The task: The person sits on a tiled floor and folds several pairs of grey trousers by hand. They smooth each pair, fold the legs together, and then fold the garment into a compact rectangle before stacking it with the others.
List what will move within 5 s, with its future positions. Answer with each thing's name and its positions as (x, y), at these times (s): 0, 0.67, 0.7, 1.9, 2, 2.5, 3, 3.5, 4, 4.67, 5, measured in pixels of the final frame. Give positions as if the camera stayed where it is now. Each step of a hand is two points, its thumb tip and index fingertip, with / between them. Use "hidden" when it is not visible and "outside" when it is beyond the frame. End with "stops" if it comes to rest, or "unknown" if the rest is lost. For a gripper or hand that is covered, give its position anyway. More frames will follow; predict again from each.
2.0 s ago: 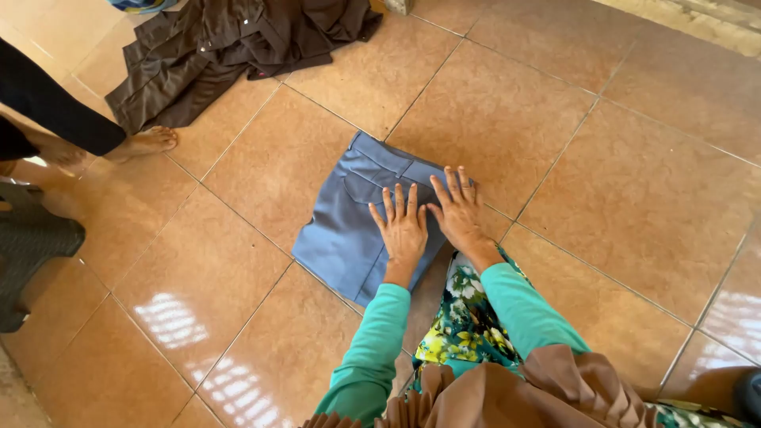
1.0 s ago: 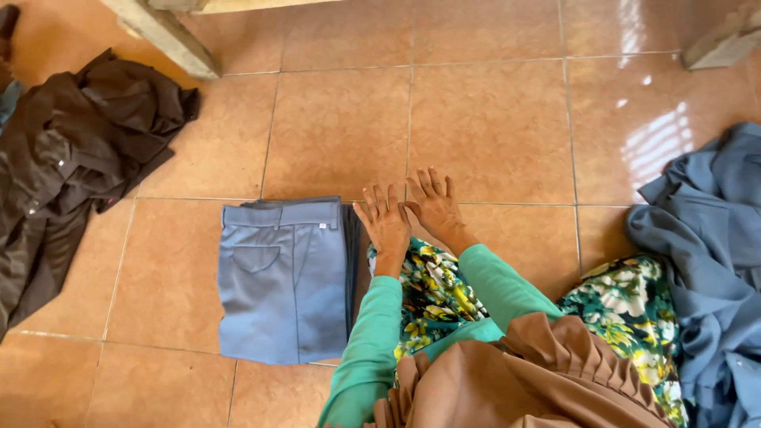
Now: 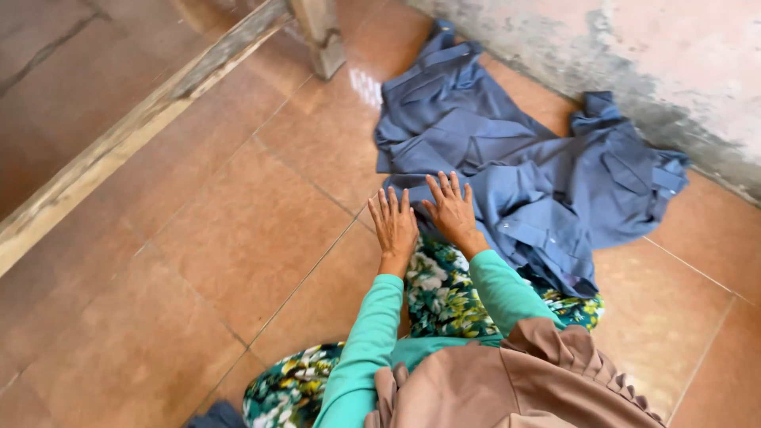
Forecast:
grey-blue trousers: (511, 214) (511, 214) (511, 214) (488, 194) (483, 195) (486, 205) (479, 203) (468, 204) (463, 214) (410, 208) (386, 222)
left hand: (411, 210)/(405, 190) (531, 220)/(533, 202) (532, 221)/(533, 203) (440, 207)/(425, 186) (438, 207)/(424, 185) (361, 183)/(363, 183) (375, 286)/(380, 286) (378, 292)/(381, 294) (337, 287)/(354, 286) (233, 275)/(226, 285) (207, 337)/(201, 350)
right hand: (423, 202)/(428, 177) (558, 178)/(581, 166) (560, 177)/(585, 164) (534, 131)/(539, 134) (511, 141)/(511, 147) (409, 241)/(390, 236) (420, 183)/(408, 180) (372, 227)/(375, 222) (370, 288)/(373, 290) (379, 225)/(350, 233) (330, 259)/(324, 256)

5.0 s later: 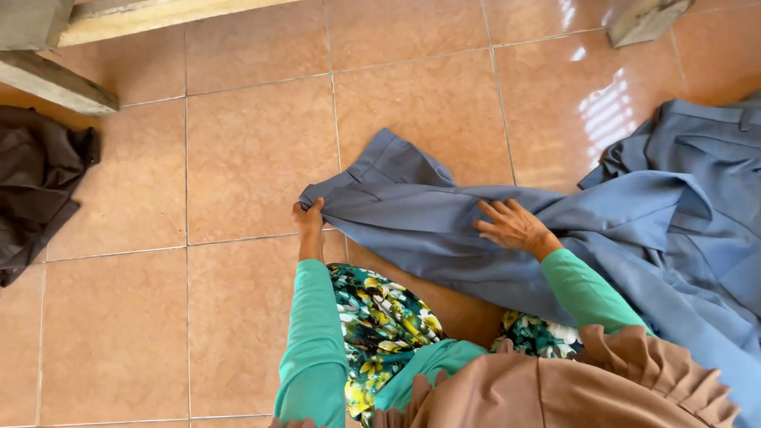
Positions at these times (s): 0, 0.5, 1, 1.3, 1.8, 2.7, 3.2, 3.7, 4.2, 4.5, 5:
grey-blue trousers: (547, 238) (526, 240) (509, 183) (501, 149) (457, 207) (376, 212) (364, 226) (367, 216) (367, 222) stops
left hand: (324, 196)/(310, 200) (305, 185)/(292, 189) (326, 154)/(314, 157) (289, 142)/(271, 148) (276, 235)/(264, 235) (268, 216)/(274, 226) (233, 246)/(251, 247) (329, 243)/(299, 230) (386, 259)/(391, 253) (387, 254)/(384, 254) (387, 268)/(390, 266)
right hand: (479, 231)/(476, 222) (465, 236)/(465, 240) (515, 129)/(517, 130) (485, 166)/(488, 163) (408, 224)/(409, 225) (442, 231)/(442, 222) (435, 278)/(428, 271) (447, 256)/(446, 243) (510, 238)/(526, 225) (522, 223)/(528, 219) (503, 238)/(530, 227)

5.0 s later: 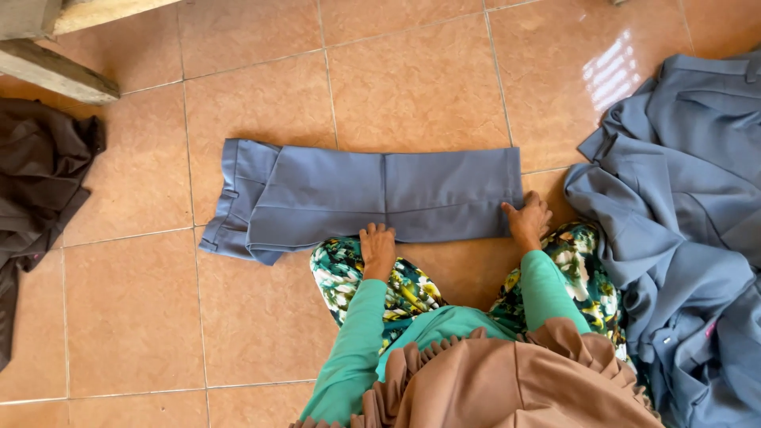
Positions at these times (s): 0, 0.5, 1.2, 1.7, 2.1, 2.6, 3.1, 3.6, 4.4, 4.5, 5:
grey-blue trousers: (369, 197) (380, 195) (396, 192) (390, 193) (408, 178) (441, 175) (439, 173) (428, 171) (448, 174) (447, 180) (438, 184)
left hand: (387, 240)/(390, 238) (402, 237)/(406, 213) (457, 203)/(463, 200) (399, 222)/(380, 211) (419, 209)/(416, 185) (352, 191)/(352, 178) (318, 202)/(301, 208) (304, 211)/(277, 201) (438, 182)/(449, 181) (383, 181)/(404, 187) (382, 215)/(364, 202)
right hand: (502, 205)/(530, 194) (523, 180)/(528, 169) (478, 175)/(497, 135) (503, 202)/(524, 188) (527, 175)/(536, 161) (565, 186)/(571, 179) (562, 184)/(570, 177) (559, 193)/(575, 182) (464, 180)/(473, 152) (421, 208)/(420, 181) (469, 241)/(476, 214)

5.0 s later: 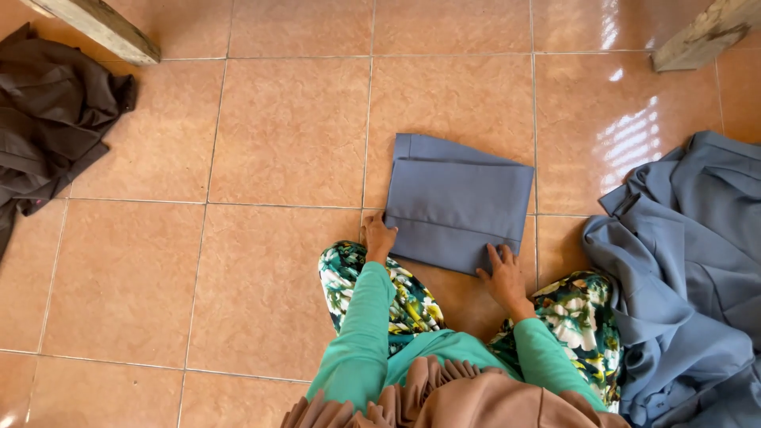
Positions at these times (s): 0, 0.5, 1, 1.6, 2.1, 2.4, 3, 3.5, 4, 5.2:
grey-blue trousers: (458, 208) (464, 213) (385, 210) (439, 196) (425, 223) (388, 218) (231, 284) stops
left hand: (396, 228)/(380, 212) (428, 236)/(400, 233) (395, 199)/(378, 193) (448, 242)/(432, 252) (423, 259)/(407, 251) (349, 249)/(344, 240) (239, 358)/(227, 375) (248, 311)/(216, 310) (271, 271)/(241, 263) (649, 294)/(657, 260)
right hand: (479, 270)/(490, 245) (483, 278)/(501, 240) (441, 264)/(440, 264) (462, 257)/(463, 247) (488, 199)/(492, 204) (447, 171)/(454, 174) (290, 249)/(307, 232) (282, 259)/(276, 233) (285, 267)/(275, 237) (659, 293)/(711, 283)

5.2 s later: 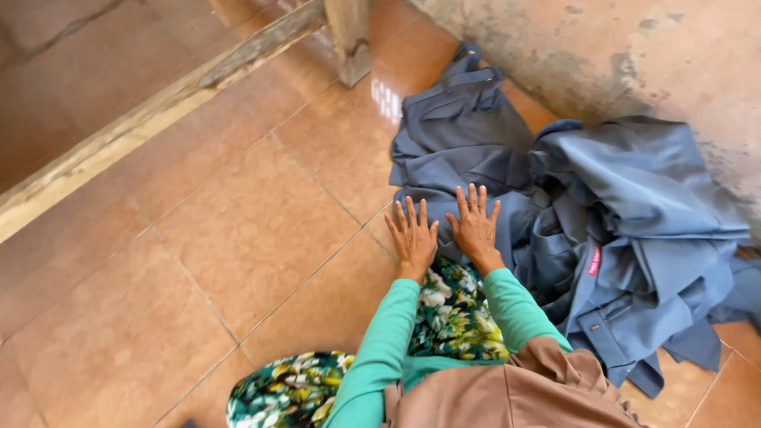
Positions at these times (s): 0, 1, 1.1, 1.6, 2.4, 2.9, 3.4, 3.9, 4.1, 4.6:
grey-blue trousers: (636, 196) (595, 195) (599, 190) (566, 200) (553, 178) (476, 215) (457, 216) (454, 211) (422, 215) (352, 233)
left hand: (439, 223)/(423, 201) (460, 213)/(445, 198) (453, 218)/(441, 201) (443, 170)/(427, 177) (389, 174)/(376, 169) (350, 270)/(345, 266) (336, 261)/(352, 261) (315, 214)/(316, 223) (263, 219)/(264, 226) (205, 289)/(220, 295)
right hand: (446, 216)/(458, 187) (444, 240)/(444, 236) (455, 233)/(453, 237) (490, 177)/(510, 164) (441, 120)/(428, 99) (351, 240)/(352, 238) (357, 261)/(362, 261) (412, 227)/(411, 225) (402, 219)/(405, 219) (352, 214)/(355, 211)

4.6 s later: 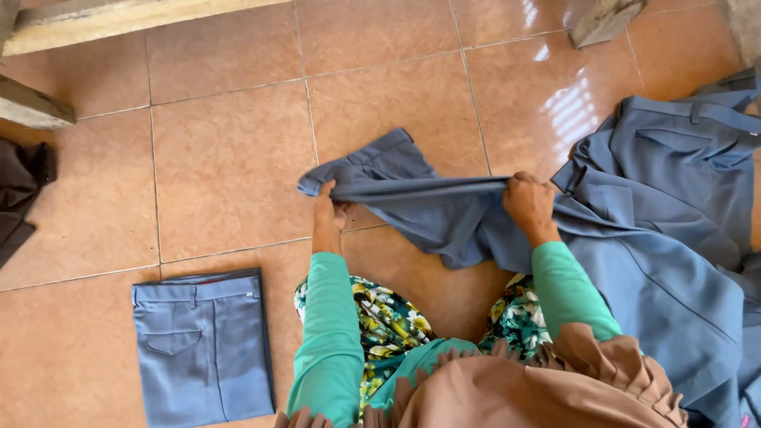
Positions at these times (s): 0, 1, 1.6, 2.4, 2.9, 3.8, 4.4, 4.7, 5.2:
grey-blue trousers: (523, 220) (415, 227) (374, 194) (362, 214) (361, 213) (369, 197) (350, 212) (353, 214) (402, 205)
left hand: (335, 174)/(337, 184) (375, 222)/(385, 228) (237, 177)/(254, 183) (283, 248)/(257, 249) (410, 261)/(410, 268) (309, 217)/(308, 221) (321, 255)/(317, 262) (345, 249)/(309, 248) (425, 233)/(422, 219)
right hand: (509, 190)/(513, 189) (406, 243)/(407, 248) (496, 171)/(490, 171) (498, 238)/(527, 220) (494, 226)/(517, 219) (503, 181)/(506, 157) (495, 224)/(501, 223) (484, 228)/(513, 218) (557, 217)/(566, 194)

